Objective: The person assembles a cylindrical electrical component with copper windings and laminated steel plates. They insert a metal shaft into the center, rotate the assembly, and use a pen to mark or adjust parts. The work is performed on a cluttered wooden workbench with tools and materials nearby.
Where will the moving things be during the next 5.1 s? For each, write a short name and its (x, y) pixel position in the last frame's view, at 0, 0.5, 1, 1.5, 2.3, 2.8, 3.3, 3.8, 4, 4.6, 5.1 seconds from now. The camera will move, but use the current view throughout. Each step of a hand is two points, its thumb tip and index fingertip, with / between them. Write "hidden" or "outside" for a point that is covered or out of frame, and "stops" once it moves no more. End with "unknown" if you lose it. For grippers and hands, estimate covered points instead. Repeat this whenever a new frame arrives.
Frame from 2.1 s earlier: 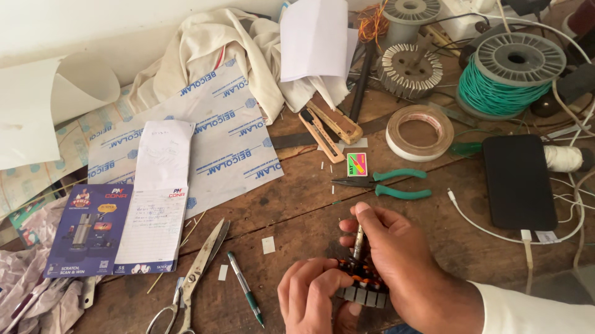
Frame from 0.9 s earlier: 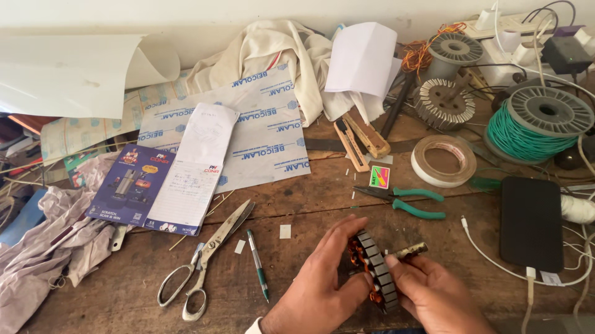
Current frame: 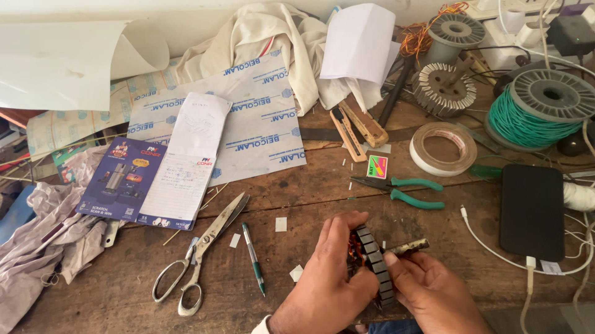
copper-wound stator with shaft: (371, 265) (369, 264) (369, 254) (383, 267) (384, 268) (386, 263) (382, 268) stops
small white insulation paper piece: hidden hidden hidden (301, 276) (301, 276) (301, 276) (330, 321) (352, 293) (364, 278) (370, 278) hidden
left hand: (362, 276)/(358, 217) (346, 247)/(360, 218) (329, 253)/(333, 234) (388, 312)/(369, 281) (374, 277)/(374, 280) (286, 295)/(284, 270) (337, 320)/(332, 323) (350, 289)/(355, 280) (358, 283)/(357, 272) (363, 288)/(360, 276) (362, 289)/(360, 279)
right hand: (394, 258)/(389, 260) (388, 248)/(379, 260) (432, 238)/(417, 245) (386, 213)/(377, 212) (378, 215)/(369, 217) (374, 212)/(365, 208) (372, 214)/(363, 213) stops

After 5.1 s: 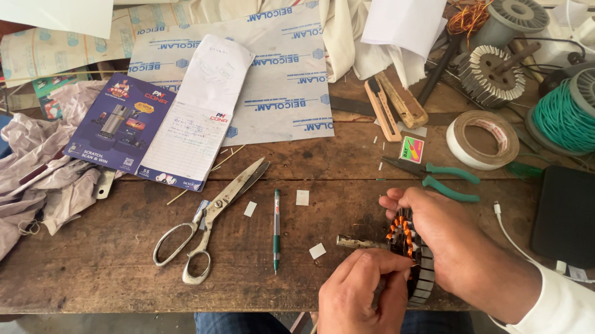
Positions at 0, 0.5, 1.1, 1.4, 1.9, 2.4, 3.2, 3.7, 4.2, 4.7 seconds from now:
copper-wound stator with shaft: (411, 256) (411, 257) (411, 259) (411, 260) (410, 262) (407, 261) (400, 261) (394, 240) (390, 258) (392, 262)
left hand: (400, 275)/(402, 264) (400, 279)/(405, 270) (402, 279)/(403, 269) (401, 280)/(401, 272) (401, 287)/(406, 278) (399, 283)/(403, 273) (398, 273)/(400, 264) (391, 257)/(386, 245) (397, 275)/(380, 276) (399, 284)/(391, 258)
right hand: (404, 200)/(391, 197) (406, 202)/(390, 198) (404, 202)/(391, 199) (404, 201)/(391, 200) (402, 203)/(388, 202) (402, 206)/(387, 205) (393, 201)/(378, 202) (403, 207)/(393, 215) (386, 223)/(383, 230) (385, 225)/(386, 231)

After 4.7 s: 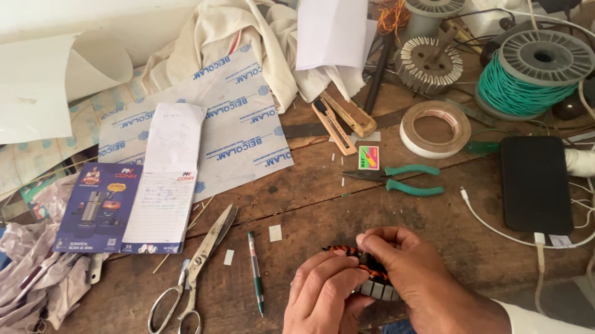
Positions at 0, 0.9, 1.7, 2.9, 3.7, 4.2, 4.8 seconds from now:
copper-wound stator with shaft: (370, 274) (370, 265) (376, 256) (374, 255) (372, 252) (371, 249) (376, 264)
left hand: (374, 298)/(358, 275) (367, 286)/(347, 237) (377, 275)/(344, 214) (380, 266)/(356, 218) (368, 264)/(350, 214) (354, 270)/(309, 229) (332, 276)/(325, 270)
right hand: (361, 236)/(366, 241) (373, 230)/(371, 237) (394, 232)/(387, 234) (388, 232)/(383, 238) (385, 227)/(383, 234) (386, 225)/(376, 223) (394, 192)/(388, 199)

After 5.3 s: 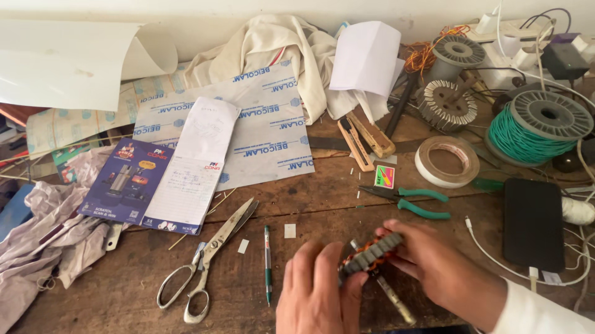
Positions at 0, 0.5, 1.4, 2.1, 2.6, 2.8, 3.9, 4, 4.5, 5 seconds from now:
copper-wound stator with shaft: (370, 257) (368, 271) (378, 277) (380, 276) (379, 278) (379, 278) (374, 278) (373, 277) (373, 275) (374, 289)
green and clear pen: (268, 265) (268, 265) (268, 265) (268, 265) (268, 265) (268, 265) (268, 265) (268, 265) (297, 245) (339, 237)
left hand: (356, 280)/(332, 255) (382, 313)/(353, 299) (367, 290)/(366, 292) (358, 286)/(356, 287) (352, 300)/(356, 291) (355, 299)/(354, 295) (316, 276)/(327, 266) (280, 263)/(272, 250) (306, 268)/(302, 261) (353, 264)/(339, 248)
right hand: (397, 225)/(386, 232) (361, 224)/(355, 218) (365, 222)/(358, 223) (365, 224)/(355, 221) (364, 229)/(355, 225) (363, 228)/(355, 225) (365, 222)/(354, 224) (359, 215)/(351, 224) (360, 214)/(347, 218) (352, 221)/(344, 235)

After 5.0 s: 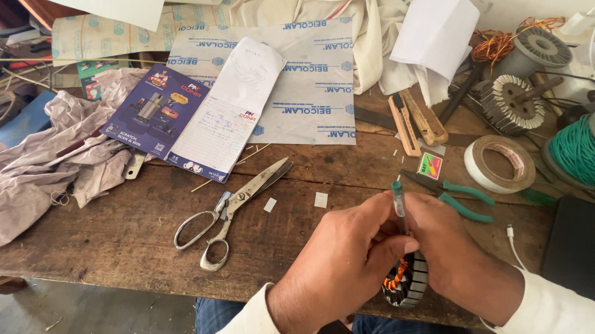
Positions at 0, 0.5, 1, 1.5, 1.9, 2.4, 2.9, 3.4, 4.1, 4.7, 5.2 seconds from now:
copper-wound stator with shaft: (404, 273) (406, 277) (405, 269) (404, 260) (404, 252) (404, 253) (404, 256) (404, 263) stops
green and clear pen: (401, 212) (418, 197) (391, 222) (347, 240) (390, 307) (399, 306) (384, 315) (356, 308) (380, 310) (378, 309) (373, 309)
left hand: (414, 242)/(398, 223) (423, 240)/(406, 209) (397, 250)/(395, 228) (373, 254)/(366, 236) (400, 310)/(389, 294) (404, 300)/(398, 292) (401, 291)/(387, 287) (382, 279)/(378, 265) (394, 285)/(388, 275) stops
right hand: (395, 200)/(382, 213) (399, 210)/(389, 215) (401, 192)/(388, 197) (396, 185)/(384, 198) (398, 183)/(389, 193) (401, 185)/(391, 193) (395, 191)/(387, 202) (395, 189)/(387, 204) (397, 192)/(389, 205) (399, 192)/(395, 207) (398, 191)/(390, 200)

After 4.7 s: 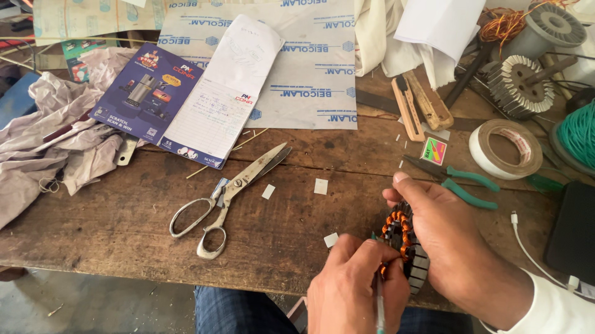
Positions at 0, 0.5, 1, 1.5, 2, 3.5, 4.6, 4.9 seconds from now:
green and clear pen: (379, 292) (375, 292) (386, 296) (379, 294) (339, 280) (303, 219) stops
small white insulation paper piece: (331, 239) (331, 239) (331, 239) (331, 239) hidden (402, 268) (402, 260) (402, 261)
left hand: (399, 271)/(393, 259) (396, 271)/(391, 257) (400, 272)/(393, 256) (395, 279)/(389, 262) (341, 246)/(356, 220) (393, 265)/(398, 255) (397, 269)/(397, 249) (397, 277)/(400, 262)
right hand: (402, 176)/(397, 191) (401, 174)/(392, 184) (401, 176)/(392, 190) (403, 178)/(395, 194) (402, 176)/(389, 192) (400, 172)/(386, 185) stops

